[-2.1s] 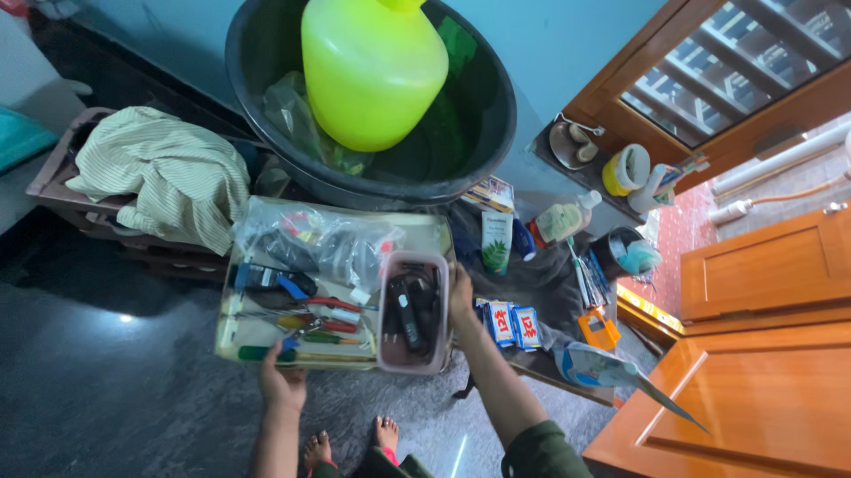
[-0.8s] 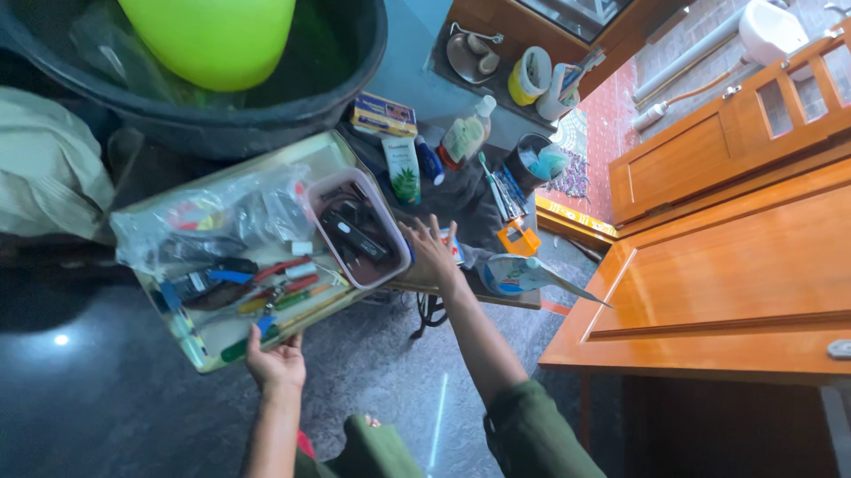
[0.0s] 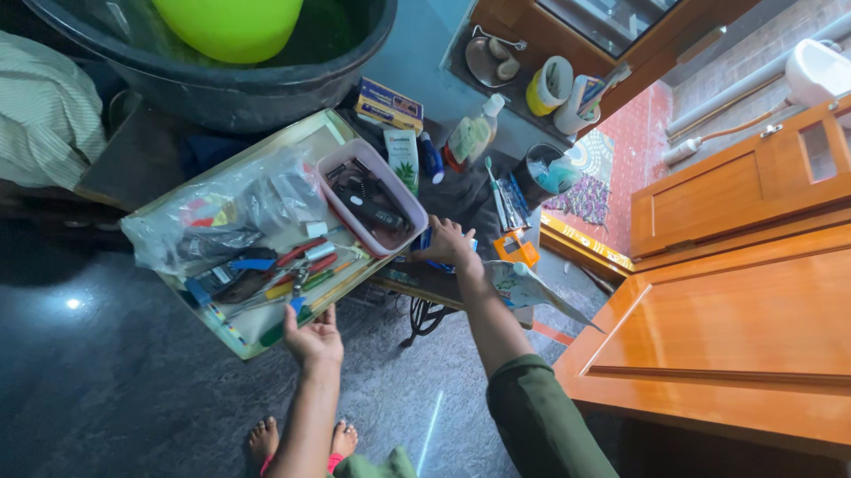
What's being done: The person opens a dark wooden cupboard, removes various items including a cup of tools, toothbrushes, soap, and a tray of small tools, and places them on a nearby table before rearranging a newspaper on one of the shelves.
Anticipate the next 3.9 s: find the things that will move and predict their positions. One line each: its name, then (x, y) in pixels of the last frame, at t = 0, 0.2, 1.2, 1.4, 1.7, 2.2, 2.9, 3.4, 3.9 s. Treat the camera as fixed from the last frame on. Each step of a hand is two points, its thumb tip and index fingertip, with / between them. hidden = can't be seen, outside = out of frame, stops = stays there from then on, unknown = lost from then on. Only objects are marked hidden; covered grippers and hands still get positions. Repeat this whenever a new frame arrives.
cream tray of small tools: (273, 232) (277, 230) (301, 230) (302, 236) (318, 229) (352, 234) (359, 233) (248, 329) (218, 404)
blue and white soap packet: (423, 242) (423, 241) hidden hidden hidden hidden hidden (394, 253) (394, 253)
blue and white soap packet: (465, 244) (467, 242) (457, 215) stops
left hand: (282, 307)/(299, 291) (297, 305)/(314, 290) (369, 318)/(368, 302) (367, 366)/(373, 328) (303, 303)/(314, 308) (264, 220)/(253, 220) (264, 225)/(263, 227) (127, 376)/(137, 373) (116, 463)/(126, 458)
right hand: (408, 264)/(426, 216) (411, 267)/(428, 214) (388, 275)/(360, 284) (377, 273)/(374, 268) (400, 271)/(395, 273) (423, 267)/(420, 259) (435, 272)/(436, 265) (350, 318)/(344, 317) (301, 376)/(293, 358)

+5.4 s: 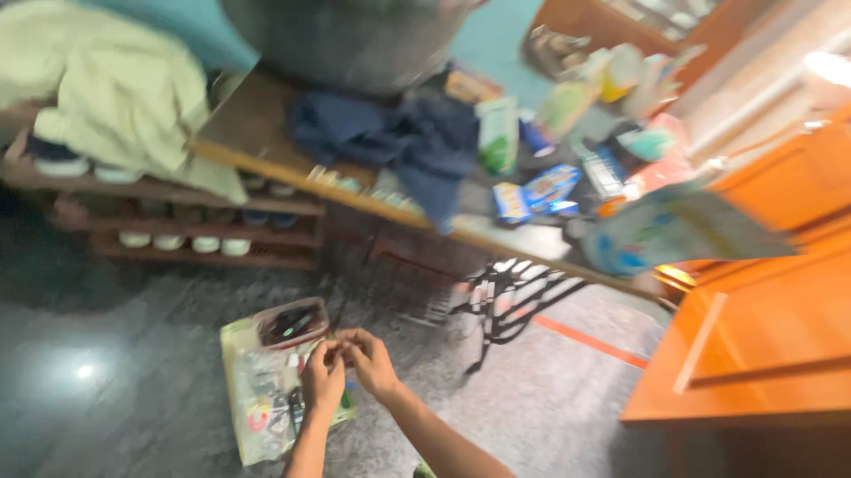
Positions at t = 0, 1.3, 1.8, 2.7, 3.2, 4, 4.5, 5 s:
left hand: (341, 351)/(339, 344) outside outside outside outside outside outside outside
right hand: (346, 344)/(337, 337) outside outside outside outside outside outside outside

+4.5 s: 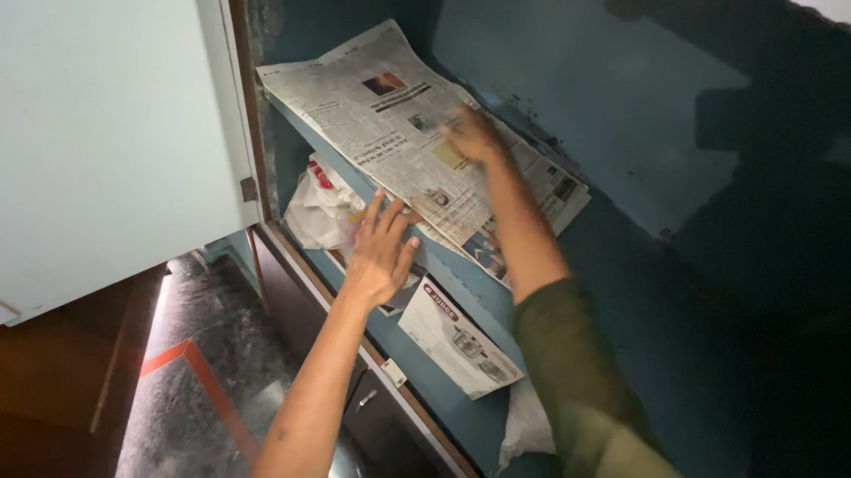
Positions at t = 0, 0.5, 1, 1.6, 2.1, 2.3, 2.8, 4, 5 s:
newspaper sheet with colour photos: (419, 146) (412, 153) (401, 150) (425, 143) (450, 138) (453, 145) (443, 147) (149, 330) outside
newspaper sheet with dense print: (556, 193) (556, 193) (556, 193) (556, 193) (556, 193) (556, 193) (606, 163) outside hidden
left hand: (416, 240)/(413, 213) (343, 192)/(325, 181) (361, 168)/(310, 137) (385, 161)/(333, 123) (385, 120)/(346, 104) (386, 116)/(376, 98) (360, 99)/(305, 84) outside unknown
right hand: (443, 129)/(453, 110) (472, 158)/(513, 131) (468, 147)/(487, 140) (493, 147)/(533, 134) (494, 137)/(512, 138) (494, 133)/(511, 137) (487, 136)/(500, 138) (72, 263)/(18, 204) outside

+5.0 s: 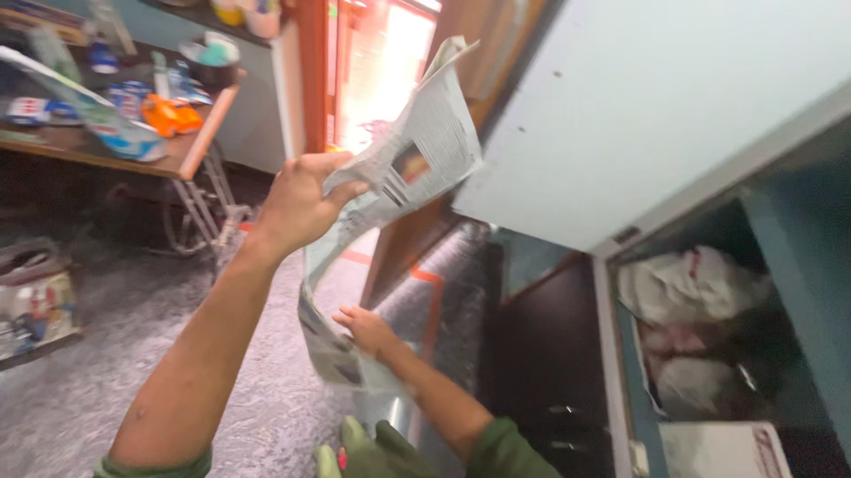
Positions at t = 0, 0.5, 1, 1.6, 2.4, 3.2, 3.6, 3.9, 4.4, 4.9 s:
newspaper sheet with colour photos: (379, 199) (296, 214) (189, 229) (98, 172) outside (113, 58) (136, 83) (160, 78) stops
left hand: (363, 187)/(362, 169) (192, 184)/(202, 175) (76, 172)/(66, 158) (25, 32)/(31, 41) outside outside outside outside outside outside
right hand: (337, 335)/(328, 313) (314, 228)/(330, 216) (266, 149)/(264, 143) (92, 70)/outside outside (47, 6)/outside (8, 4)/(20, 15) outside outside outside

